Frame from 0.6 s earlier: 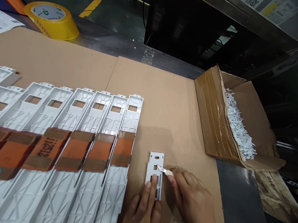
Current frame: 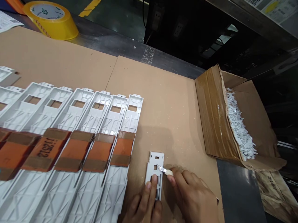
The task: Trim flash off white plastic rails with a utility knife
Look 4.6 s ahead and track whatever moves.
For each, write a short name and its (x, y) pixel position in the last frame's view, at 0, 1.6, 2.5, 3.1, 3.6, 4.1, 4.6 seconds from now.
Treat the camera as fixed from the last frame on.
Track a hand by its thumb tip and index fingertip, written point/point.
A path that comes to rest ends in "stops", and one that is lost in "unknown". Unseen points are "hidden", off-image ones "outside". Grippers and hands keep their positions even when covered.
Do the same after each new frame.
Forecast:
white plastic rail with cutouts: (154, 183) (154, 182) (152, 200) (185, 219) (159, 183) (159, 180) (160, 179)
utility knife with cream handle: (168, 172) (173, 165) (211, 187) outside (186, 181) (181, 181) (180, 178)
left hand: (160, 209)/(160, 202) (159, 213)/(159, 202) outside/(165, 219) outside/(180, 211) (161, 206)/(157, 185) (163, 204)/(166, 184) (162, 203)/(166, 183)
right hand: (172, 177)/(174, 174) (177, 169)/(177, 168) (203, 181)/(205, 194) outside (192, 190)/(185, 180) (189, 188)/(182, 181) (187, 184)/(182, 177)

